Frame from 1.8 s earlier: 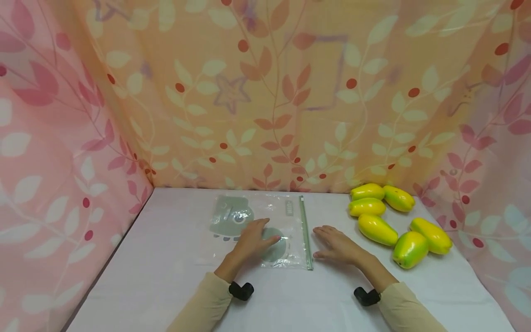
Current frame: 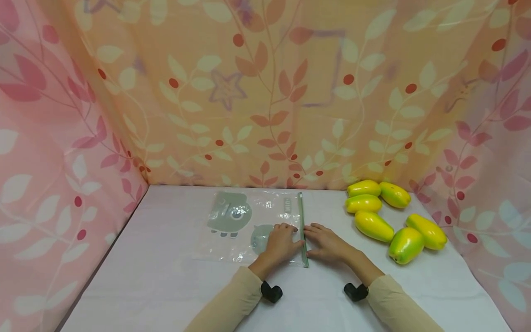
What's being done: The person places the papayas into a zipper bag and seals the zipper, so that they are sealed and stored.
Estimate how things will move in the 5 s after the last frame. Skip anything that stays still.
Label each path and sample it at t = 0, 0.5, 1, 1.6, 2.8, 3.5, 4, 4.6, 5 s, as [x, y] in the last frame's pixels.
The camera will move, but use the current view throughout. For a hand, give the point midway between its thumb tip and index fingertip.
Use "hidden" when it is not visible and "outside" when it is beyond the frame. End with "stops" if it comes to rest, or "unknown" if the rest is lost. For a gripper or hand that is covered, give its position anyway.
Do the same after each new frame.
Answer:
right hand: [304, 244] [304, 244] [303, 244] [303, 244] [303, 244] [302, 244] [305, 242] [321, 231] [338, 219]

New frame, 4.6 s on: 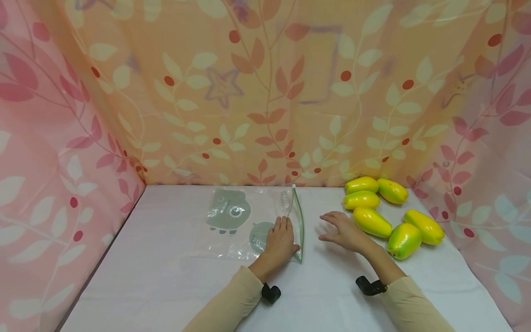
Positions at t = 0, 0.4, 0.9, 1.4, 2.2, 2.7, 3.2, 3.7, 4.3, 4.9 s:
yellow-green papaya: [373, 222] [373, 222] [373, 222] [370, 221] [370, 222] [366, 222] [361, 220] [355, 219] [344, 217] [331, 216]
right hand: [320, 228] [336, 217] [363, 212] [367, 219] [368, 220] [364, 219] [358, 218] [352, 216] [340, 213] [328, 212]

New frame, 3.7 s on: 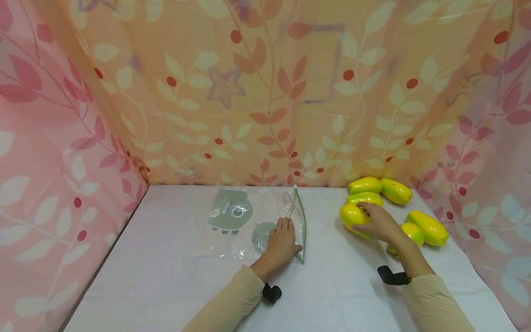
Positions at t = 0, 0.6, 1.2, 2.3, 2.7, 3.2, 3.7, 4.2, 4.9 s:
yellow-green papaya: [358, 219] [347, 217] [333, 216] [312, 217] [309, 217] stops
left hand: [295, 235] [295, 235] [295, 235] [296, 235] [296, 235] [296, 235] [290, 226] [284, 228] [286, 230]
right hand: [354, 217] [343, 214] [330, 213] [308, 214] stops

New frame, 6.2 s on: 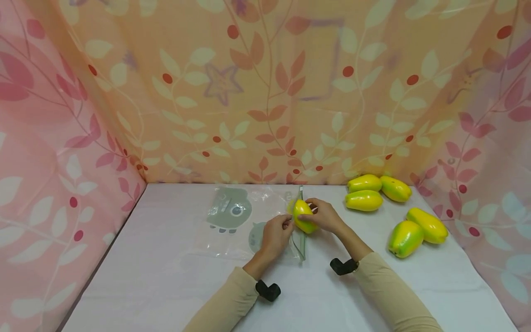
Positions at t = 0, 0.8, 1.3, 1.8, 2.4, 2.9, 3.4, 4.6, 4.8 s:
yellow-green papaya: [303, 216] [300, 215] [293, 211] [291, 209] [284, 205] stops
right hand: [301, 210] [305, 219] [300, 214] [300, 215] [296, 213] [306, 211] [321, 203] [359, 194] [362, 194]

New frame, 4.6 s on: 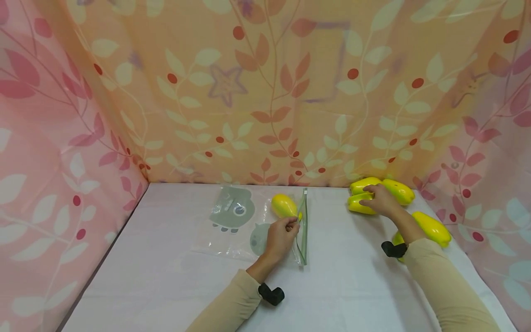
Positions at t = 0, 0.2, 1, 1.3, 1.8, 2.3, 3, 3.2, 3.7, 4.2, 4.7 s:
yellow-green papaya: [365, 204] [365, 203] [365, 203] [365, 203] [365, 203] [363, 206] [352, 211] [349, 211] [340, 213] [330, 214] [320, 217]
right hand: [362, 197] [365, 196] [369, 203] [368, 203] [368, 202] [365, 203] [352, 207] [349, 208] [341, 211] [330, 213] [320, 216]

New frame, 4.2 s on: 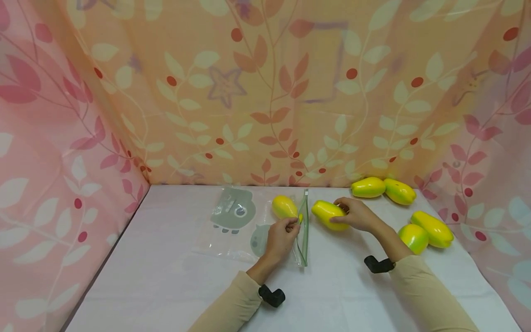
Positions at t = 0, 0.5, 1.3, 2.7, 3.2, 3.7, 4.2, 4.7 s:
yellow-green papaya: [330, 215] [321, 218] [304, 214] [289, 210] stops
yellow-green papaya: [413, 239] [413, 239] [413, 239] [413, 239] [413, 239] [413, 239] [411, 250] [409, 247]
right hand: [331, 213] [321, 216] [306, 213] [316, 211] [348, 205] [390, 211] [420, 228] [415, 238]

